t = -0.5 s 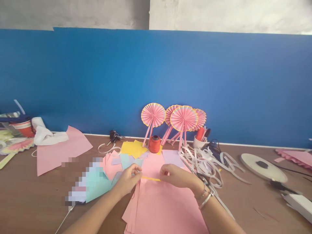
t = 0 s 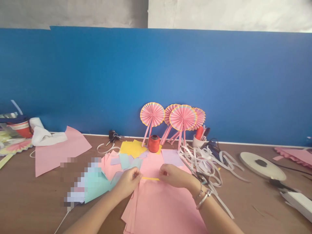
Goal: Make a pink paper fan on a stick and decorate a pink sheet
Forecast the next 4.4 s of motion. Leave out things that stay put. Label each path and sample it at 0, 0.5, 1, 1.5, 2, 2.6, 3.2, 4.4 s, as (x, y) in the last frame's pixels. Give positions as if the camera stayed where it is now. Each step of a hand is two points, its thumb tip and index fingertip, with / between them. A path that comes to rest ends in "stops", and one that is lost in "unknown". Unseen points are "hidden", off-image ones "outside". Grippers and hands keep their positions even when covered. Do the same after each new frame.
left hand: (142, 174)/(139, 180) (140, 176)/(140, 181) (140, 176)/(140, 182) (139, 177)/(140, 183) (138, 178)/(140, 181) (146, 183)/(153, 182) (146, 186)/(153, 184) (127, 154)/(129, 155)
right hand: (164, 177)/(163, 180) (164, 180)/(164, 181) (164, 180)/(163, 181) (165, 180)/(163, 181) (165, 180)/(162, 180) (168, 179)/(165, 178) (169, 174)/(166, 175) (198, 175)/(191, 170)

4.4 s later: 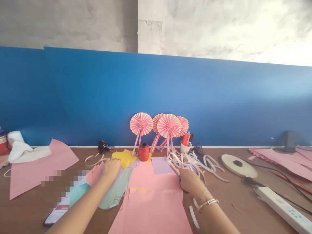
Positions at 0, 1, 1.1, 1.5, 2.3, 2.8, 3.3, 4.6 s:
yellow paper square: (122, 158) (126, 159) (131, 159) (135, 166) (145, 164) (134, 158) stops
black-handled scissors: (179, 178) (174, 167) (167, 168) (162, 171) (159, 168) (150, 174) stops
left hand: (117, 164)/(119, 166) (120, 160)/(122, 152) (126, 162)/(126, 153) (132, 167)/(130, 157) (144, 167)/(146, 165) (134, 159)/(136, 156) (136, 161)/(138, 158) (136, 161)/(138, 158)
right hand: (186, 179)/(179, 176) (178, 172)/(173, 172) (174, 174)/(169, 174) (167, 175)/(163, 172) (154, 167)/(155, 160) (145, 179)/(147, 179) stops

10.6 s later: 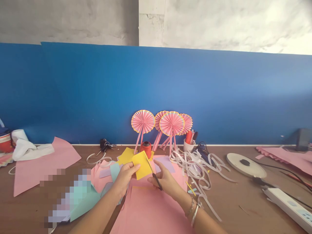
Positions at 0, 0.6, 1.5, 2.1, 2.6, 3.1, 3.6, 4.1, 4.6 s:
yellow paper square: (142, 165) (143, 167) (143, 168) (135, 160) stops
left hand: (142, 164)/(145, 164) (144, 166)/(146, 168) (143, 167)/(145, 168) (135, 160)/(137, 160) stops
right hand: (148, 180)/(154, 161) (147, 180)/(153, 162) (149, 177)/(154, 166) (146, 183)/(147, 181) stops

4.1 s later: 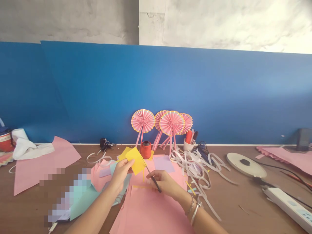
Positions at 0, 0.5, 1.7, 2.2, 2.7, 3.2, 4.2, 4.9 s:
yellow paper square: (136, 161) (136, 161) (136, 161) (136, 161) (138, 162) (139, 163) (144, 169) (135, 159)
black-handled scissors: (152, 177) (152, 177) (152, 177) (153, 177) (153, 177) (153, 176) (154, 174) (158, 174)
left hand: (136, 159)/(138, 160) (136, 159)/(138, 159) (136, 159)/(138, 159) (136, 160)/(138, 159) (138, 161)/(140, 162) (140, 162)/(141, 164) (145, 168)/(146, 170) (136, 160)/(137, 158)
right hand: (146, 183)/(147, 180) (146, 182)/(147, 180) (146, 183)/(147, 181) (147, 183)/(148, 181) (146, 183)/(148, 180) (147, 183)/(149, 180) (149, 180)/(150, 179) (153, 176)/(154, 177)

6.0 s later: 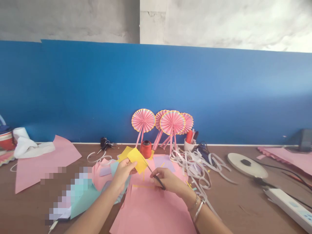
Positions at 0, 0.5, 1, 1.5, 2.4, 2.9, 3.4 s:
yellow paper square: (137, 161) (138, 161) (138, 161) (138, 161) (142, 165) (144, 169) (145, 170)
left hand: (139, 162)/(139, 158) (139, 162)/(140, 159) (139, 162)/(140, 159) (139, 163)/(140, 161) (143, 166)/(145, 165) (146, 170)/(148, 169) (147, 172)/(147, 171)

